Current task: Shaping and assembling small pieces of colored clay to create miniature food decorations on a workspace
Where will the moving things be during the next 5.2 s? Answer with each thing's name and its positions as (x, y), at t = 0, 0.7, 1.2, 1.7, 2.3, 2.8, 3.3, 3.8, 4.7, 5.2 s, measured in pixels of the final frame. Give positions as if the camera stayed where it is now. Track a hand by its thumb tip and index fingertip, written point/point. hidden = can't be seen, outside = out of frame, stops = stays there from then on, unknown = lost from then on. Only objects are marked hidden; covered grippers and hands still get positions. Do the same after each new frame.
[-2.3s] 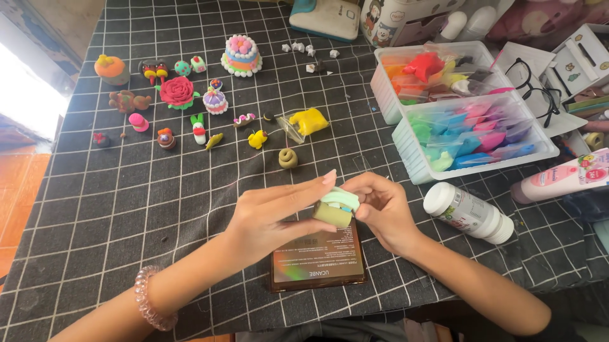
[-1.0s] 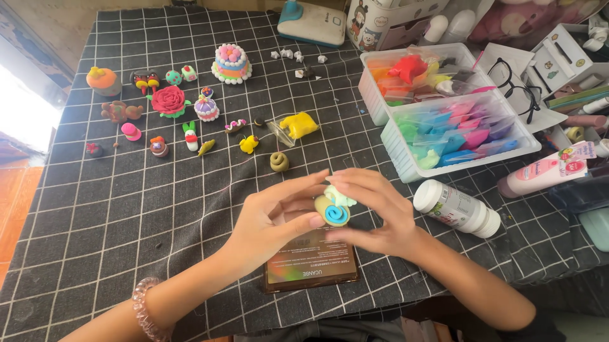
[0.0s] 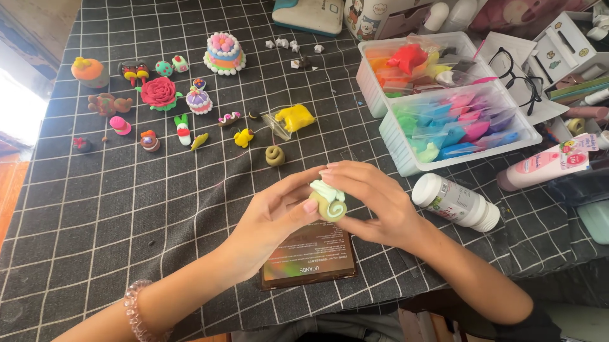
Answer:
olive clay roll cake with mint topping: (328, 200) (313, 193) (306, 179) (303, 184) stops
small plastic bag of green clay: hidden hidden hidden hidden hidden (401, 92) (403, 85) (406, 79) (339, 180) (324, 205)
left hand: (316, 204)/(328, 171) (320, 215)/(318, 165) (321, 193)/(305, 168) (314, 191)/(304, 171) (302, 185)/(304, 174) (306, 186)/(308, 177) (292, 177)/(302, 166) (312, 173)/(321, 165) (340, 197)/(331, 216) (333, 238)/(327, 247)
right hand: (325, 212)/(327, 181) (333, 218)/(400, 138) (563, 207)/(581, 150) (485, 108)/(474, 107) (426, 111)/(432, 111) (432, 123)/(416, 121) (405, 83)/(408, 87) (411, 74)/(414, 73) (348, 225)/(355, 211) (343, 229)/(341, 230)

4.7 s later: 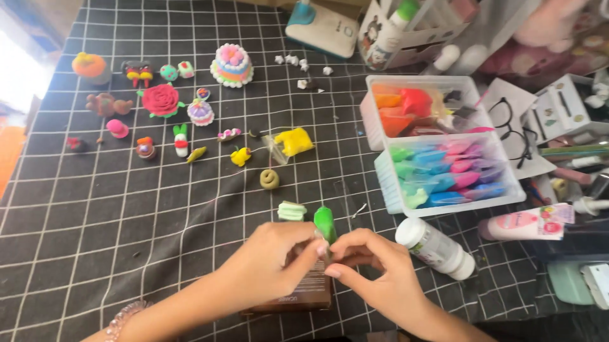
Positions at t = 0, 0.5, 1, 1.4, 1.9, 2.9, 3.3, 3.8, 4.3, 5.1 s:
small plastic bag of green clay: (324, 228) (307, 248) (308, 248) (310, 278) (301, 276) (290, 273) (289, 270) (290, 279) (291, 261) (285, 270)
green clay leaf piece: hidden hidden hidden hidden hidden (358, 265) (336, 274) (323, 279) (335, 273) (332, 269)
left hand: (323, 245)/(312, 261) (311, 279)/(304, 287) (302, 277)/(288, 281) (335, 292)/(330, 238) (324, 283)/(305, 257) (309, 298)/(308, 236) (304, 279)/(280, 266) (299, 286)/(297, 275) (300, 277)/(286, 246) (296, 253)/(285, 261)
right hand: (328, 270)/(336, 257) (322, 274)/(320, 274) (330, 269)/(325, 266) (329, 282)/(331, 286) (308, 285)/(313, 282) (367, 259)/(353, 258) (340, 270)/(318, 282) (302, 274)/(306, 283) (311, 281)/(314, 276) (306, 265)/(311, 272)

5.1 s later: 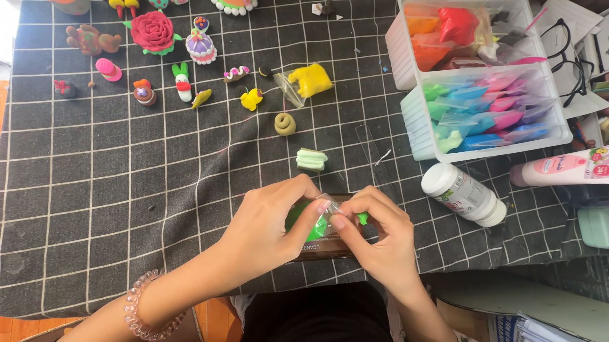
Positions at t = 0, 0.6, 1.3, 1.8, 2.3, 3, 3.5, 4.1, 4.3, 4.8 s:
small plastic bag of green clay: (312, 220) (312, 222) (472, 61) (435, 63) stops
green clay leaf piece: (363, 219) (355, 218) hidden hidden (381, 212) (351, 247) (393, 227) (367, 236) (355, 236) (329, 236)
small green clay bit: hidden hidden hidden hidden hidden hidden hidden (301, 243) (298, 231) (284, 245)
left hand: (324, 203)/(312, 211) (320, 205)/(307, 215) (340, 194)/(344, 141) (343, 183)/(350, 142) (371, 221)/(384, 202) (346, 247)/(350, 242) (298, 229)/(276, 255) (319, 246)/(297, 247) (302, 236)/(307, 221) (304, 236)/(301, 234)
right hand: (335, 215)/(340, 222) (330, 216)/(334, 222) (523, 37)/(527, 52) (482, 45)/(463, 25) (383, 204)/(372, 171) (354, 244)/(348, 232) (398, 221)/(389, 236) (352, 237)/(355, 233) (354, 230)/(344, 222) (326, 237)/(330, 230)

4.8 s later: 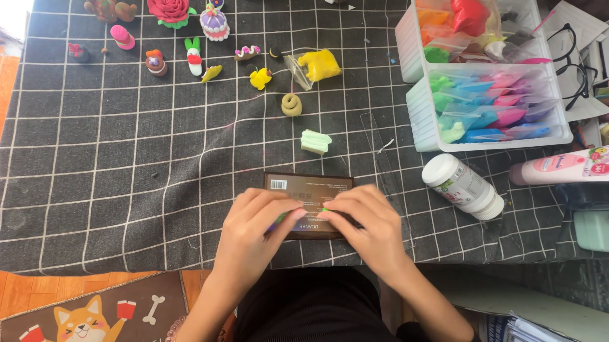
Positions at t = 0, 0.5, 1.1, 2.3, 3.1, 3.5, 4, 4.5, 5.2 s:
green clay leaf piece: (325, 210) (325, 205) (320, 206) hidden hidden (319, 205) (325, 212) (335, 203) (352, 188)
small green clay bit: (281, 218) hidden hidden (288, 194) stops
left hand: (301, 210)/(298, 208) (291, 203)/(298, 199) (290, 201)/(296, 192) (268, 217)/(293, 205) (257, 216)/(283, 202) (287, 223)/(306, 205) (322, 211)/(319, 209) (320, 213)/(315, 213) (349, 188)/(364, 166)
right hand: (322, 213)/(327, 207) (324, 220)/(319, 202) (325, 208)/(318, 199) (330, 234)/(316, 209) (325, 236)/(314, 209) (378, 197)/(362, 175) (407, 209)/(413, 174) (405, 212)/(406, 179) (383, 211)/(370, 195)

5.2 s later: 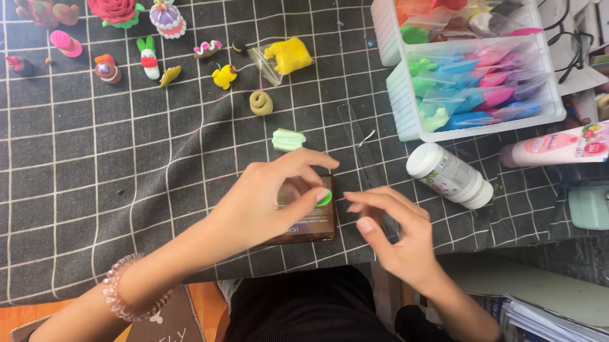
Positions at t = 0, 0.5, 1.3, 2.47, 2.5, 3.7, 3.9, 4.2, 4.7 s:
green clay leaf piece: (324, 198) (332, 198) (329, 193) hidden hidden (295, 202) stops
thin pink sculpting tool: (525, 31) (525, 31) (525, 31) outside outside (341, 203) (332, 208) (327, 207) (318, 202)
left hand: (322, 195)/(337, 170) (330, 191)/(338, 173) (304, 170)/(332, 158) (309, 194)/(313, 190) (308, 196)/(311, 197) (313, 214)/(312, 193) (313, 204)/(315, 184) (301, 205)/(307, 195) (278, 191)/(279, 199)
right hand: (361, 217)/(347, 199) (333, 199)/(333, 192) (337, 192)/(329, 175) outside outside (347, 204)/(322, 186) (337, 210)/(326, 163) (325, 210)/(318, 203) (322, 203)/(320, 204)

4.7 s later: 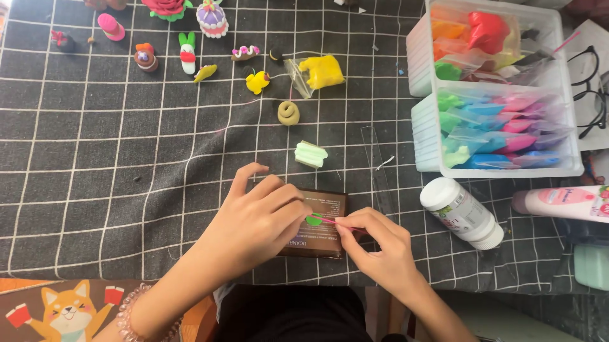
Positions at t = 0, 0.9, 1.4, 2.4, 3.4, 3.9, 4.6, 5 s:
right hand: (341, 224)/(338, 225) (341, 227)/(339, 227) (341, 228)/(339, 229) (341, 228)/(338, 226) (339, 234)/(337, 234) (334, 235)/(334, 232) stops

